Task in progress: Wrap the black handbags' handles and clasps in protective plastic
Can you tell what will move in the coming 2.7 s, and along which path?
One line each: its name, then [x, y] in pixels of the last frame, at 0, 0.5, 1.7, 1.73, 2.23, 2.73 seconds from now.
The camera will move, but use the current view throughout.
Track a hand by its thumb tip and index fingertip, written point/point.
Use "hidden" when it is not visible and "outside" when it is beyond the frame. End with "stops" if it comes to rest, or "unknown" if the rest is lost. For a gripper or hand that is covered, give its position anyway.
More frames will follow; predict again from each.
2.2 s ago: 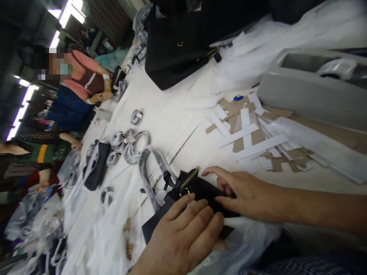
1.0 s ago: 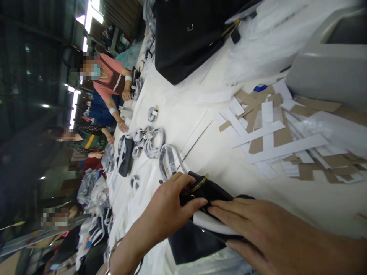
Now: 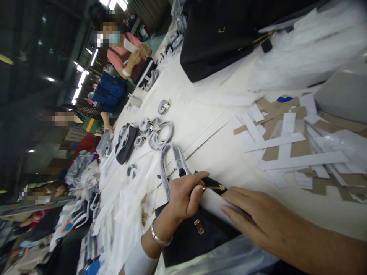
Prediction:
black handbag with wrapped handles: [198, 229] [197, 230] [199, 232] [199, 233] [197, 226] [204, 255]
white foam strip: [221, 206] [221, 206] [263, 226] [264, 227] [265, 235] [247, 220]
left hand: [202, 189]/[210, 174] [197, 180]/[208, 173] [241, 202]/[240, 196] [243, 207]/[242, 199] [245, 204]/[250, 197] outside/[253, 274]
right hand: [226, 207]/[223, 212] [231, 205]/[241, 217] [295, 246]/[284, 240] [297, 248]/[287, 244] [298, 268]/[292, 262] [296, 272]/[281, 254]

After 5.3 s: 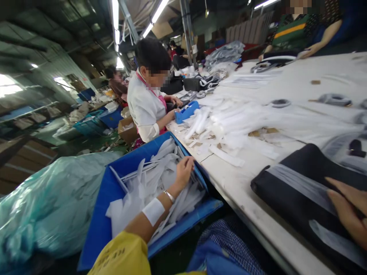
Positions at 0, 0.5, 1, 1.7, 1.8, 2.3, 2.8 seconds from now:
black handbag with wrapped handles: hidden outside outside outside outside [365, 215] outside
white foam strip: hidden hidden [168, 155] [281, 132] [284, 135] [287, 127] [309, 154]

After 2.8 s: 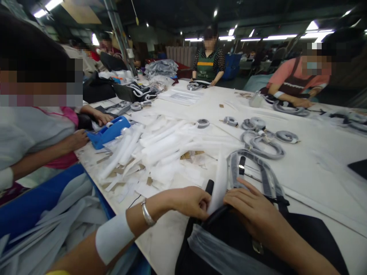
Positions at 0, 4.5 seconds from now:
black handbag with wrapped handles: [258, 246] [269, 227]
white foam strip: [219, 186] [209, 235]
right hand: [233, 205]/[223, 205] [220, 230]/[213, 222]

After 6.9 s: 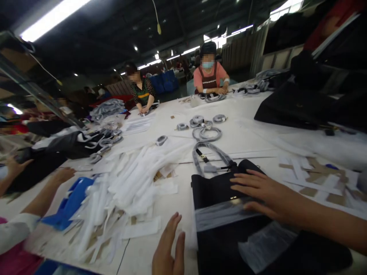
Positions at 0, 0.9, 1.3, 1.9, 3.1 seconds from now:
black handbag with wrapped handles: [247, 225] hidden hidden outside [266, 199]
right hand: [244, 205]/[229, 189] [317, 224]/[310, 205] [328, 216]/[310, 213] [232, 207]/[219, 199] [187, 194]/[194, 194]

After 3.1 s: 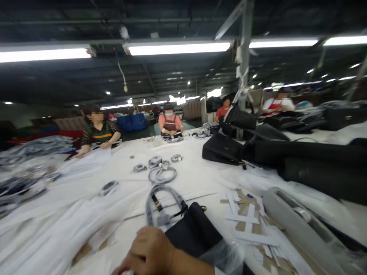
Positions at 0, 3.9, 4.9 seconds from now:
black handbag with wrapped handles: [192, 248] [193, 235] [196, 229]
right hand: [121, 267]/[134, 262] [130, 266]/[136, 267] [133, 257]/[139, 258]

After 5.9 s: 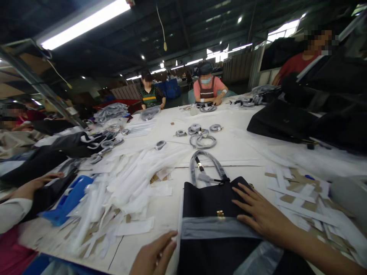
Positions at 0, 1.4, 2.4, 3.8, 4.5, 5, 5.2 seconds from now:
black handbag with wrapped handles: [227, 233] [217, 191] [216, 185] [223, 191] [215, 178] stops
coiled strap wrapped in plastic: [196, 128] [196, 128] [196, 128] [196, 128] [196, 128] [204, 126] [209, 124]
left hand: [175, 233]/[178, 225] [200, 145]/[199, 147] [191, 143]/[191, 145] [182, 145]/[186, 151] [182, 145]/[187, 150] [181, 145]/[186, 150] [183, 142]/[187, 147]

